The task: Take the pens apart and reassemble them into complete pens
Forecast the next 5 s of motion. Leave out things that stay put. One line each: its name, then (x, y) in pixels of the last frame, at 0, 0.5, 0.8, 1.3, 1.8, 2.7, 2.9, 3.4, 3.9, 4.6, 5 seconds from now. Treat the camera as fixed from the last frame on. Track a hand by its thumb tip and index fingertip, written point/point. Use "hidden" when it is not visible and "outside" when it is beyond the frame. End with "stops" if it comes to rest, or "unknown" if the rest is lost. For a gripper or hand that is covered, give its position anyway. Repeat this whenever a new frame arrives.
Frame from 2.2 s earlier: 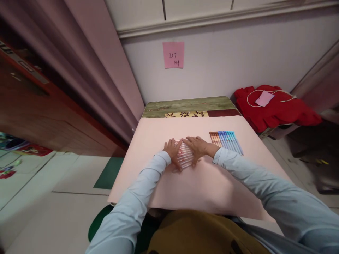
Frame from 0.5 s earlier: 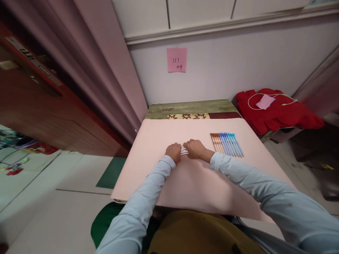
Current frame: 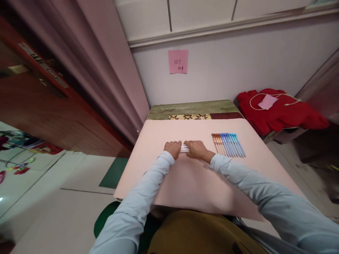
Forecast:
bundle of white pen refills: (184, 148) (188, 145) (192, 143) (188, 146) (195, 143) stops
bunch of translucent pink pen parts: hidden (177, 146) (169, 145) (163, 138) (163, 137) (163, 137) (162, 137) (159, 141) stops
left hand: (178, 150)/(179, 147) (176, 149)/(177, 146) (168, 148)/(169, 145) (164, 139)/(162, 137) (172, 141)/(172, 140) (162, 140)/(162, 137) (164, 139)/(160, 135) (154, 138)/(152, 135) (151, 136)/(154, 136) (150, 134)/(154, 133) (183, 148)/(177, 138)
right hand: (189, 152)/(187, 146) (192, 150)/(189, 145) (194, 148)/(192, 144) (190, 151)/(188, 146) (195, 149)/(194, 146) (195, 149)/(195, 147) (195, 150)/(195, 148) (194, 150)/(194, 148) (193, 150)/(194, 148) (194, 149)/(195, 147) (196, 148)/(195, 146)

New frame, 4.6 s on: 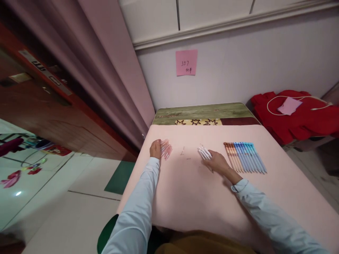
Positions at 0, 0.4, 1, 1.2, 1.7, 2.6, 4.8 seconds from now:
bundle of white pen refills: (205, 154) (208, 154) (208, 152) (206, 152) (197, 157) (185, 154) hidden
left hand: (157, 142)/(161, 140) (193, 158)/(186, 146) (200, 143)/(203, 142) (197, 140)/(199, 140) (195, 147)/(193, 144) (176, 133)/(179, 138) unknown
right hand: (205, 161)/(206, 158) (208, 160)/(207, 157) (209, 159)/(206, 155) (208, 160)/(206, 157) (197, 163)/(195, 162) (188, 163)/(186, 161) (178, 148)/(178, 136)

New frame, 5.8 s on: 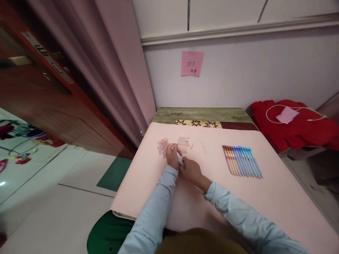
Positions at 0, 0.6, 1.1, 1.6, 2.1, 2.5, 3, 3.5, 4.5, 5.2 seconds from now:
bundle of white pen refills: (180, 158) (181, 163) (181, 161) (178, 150) (174, 145) stops
left hand: (177, 144)/(177, 146) (173, 146)/(177, 152) (175, 147)/(179, 151) (164, 153)/(163, 148) (173, 160)/(171, 153) (173, 161)/(172, 153) (173, 162)/(173, 154) (176, 158)/(176, 152) (177, 158)/(177, 151) (176, 158)/(172, 152)
right hand: (181, 166)/(182, 163) (179, 166)/(179, 161) (178, 165)/(177, 152) (174, 154)/(176, 158) (170, 148)/(172, 148) (180, 147)/(178, 147) (202, 151)/(205, 146) (196, 146)/(195, 142) (192, 133)/(190, 134) (252, 153)/(252, 154)

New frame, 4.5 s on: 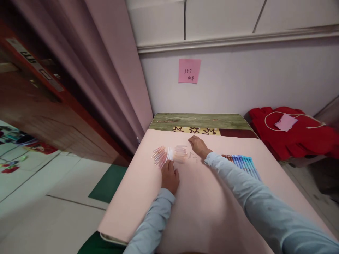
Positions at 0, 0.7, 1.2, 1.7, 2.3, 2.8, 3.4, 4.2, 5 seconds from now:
bunch of blue and brown pens: (244, 164) (244, 164) (239, 169) (239, 169) (235, 168) (216, 173) (212, 185) (212, 188) (213, 189)
bunch of blue and brown pen caps: (237, 157) (237, 157) (238, 156) (238, 157) (233, 156) (208, 167) (201, 180) (199, 185) hidden
left hand: (175, 170)/(175, 162) (174, 169)/(170, 162) (202, 177)/(202, 168) (206, 176)/(209, 171) (210, 170)/(211, 161) (222, 190)/(214, 183) (206, 201)/(203, 195) (200, 183)/(202, 179) (202, 194)/(204, 186)
right hand: (191, 142)/(188, 142) (254, 165)/(254, 166) (253, 165)/(259, 169) (247, 166)/(257, 168) (244, 164)/(252, 164) (219, 173)/(224, 168) (218, 206)/(214, 180) (216, 203)/(214, 184) (216, 200)/(216, 188)

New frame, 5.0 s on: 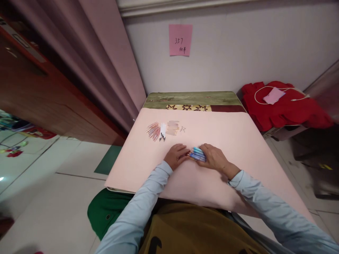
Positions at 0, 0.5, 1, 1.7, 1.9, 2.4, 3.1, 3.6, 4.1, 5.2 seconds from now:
bunch of blue and brown pens: (198, 154) (191, 156) (186, 152) (187, 151) (186, 152) (188, 153) (188, 153) (189, 151) (188, 150) (191, 144)
bunch of blue and brown pen caps: hidden hidden (153, 152) (157, 154) (157, 154) (155, 150) (150, 153) (149, 157) stops
left hand: (188, 156)/(190, 150) (168, 151)/(170, 151) (147, 146)/(151, 143) (160, 159)/(158, 147) (159, 161)/(157, 149) (156, 154)/(152, 147) (149, 158)/(143, 150) (181, 159)/(178, 148) (181, 161)/(180, 156) (193, 153)/(193, 145)
right hand: (199, 160)/(200, 152) (195, 162)/(193, 153) (187, 162)/(186, 145) (188, 163)/(190, 143) (190, 164)/(190, 149) (193, 161)/(195, 151) (192, 162)/(192, 157) (195, 156)/(197, 146) (193, 145)/(191, 142) (198, 140)/(193, 138)

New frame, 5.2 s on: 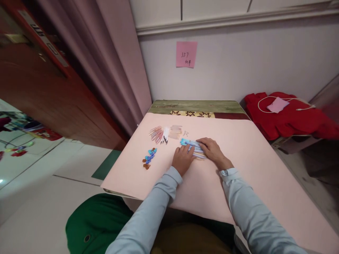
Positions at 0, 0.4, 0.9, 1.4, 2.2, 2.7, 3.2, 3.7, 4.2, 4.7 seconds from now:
peach pen with brown end: hidden (196, 159) (195, 163) (192, 158) (184, 153) (181, 153) (180, 155) (179, 153) (183, 154) (182, 154)
left hand: (195, 157)/(195, 148) (188, 151)/(188, 145) (187, 161)/(188, 159) (186, 158)/(186, 160) (182, 156)/(182, 154) (177, 149)/(177, 150) (178, 151)/(182, 152) (178, 152)/(180, 151) stops
right hand: (201, 144)/(196, 142) (202, 142)/(198, 140) (203, 144)/(202, 144) (197, 155)/(195, 151) (193, 154)/(191, 148) (184, 159)/(186, 164) (184, 156)/(187, 168) (185, 157)/(183, 164) (184, 161)/(188, 159) (185, 159)/(188, 157)

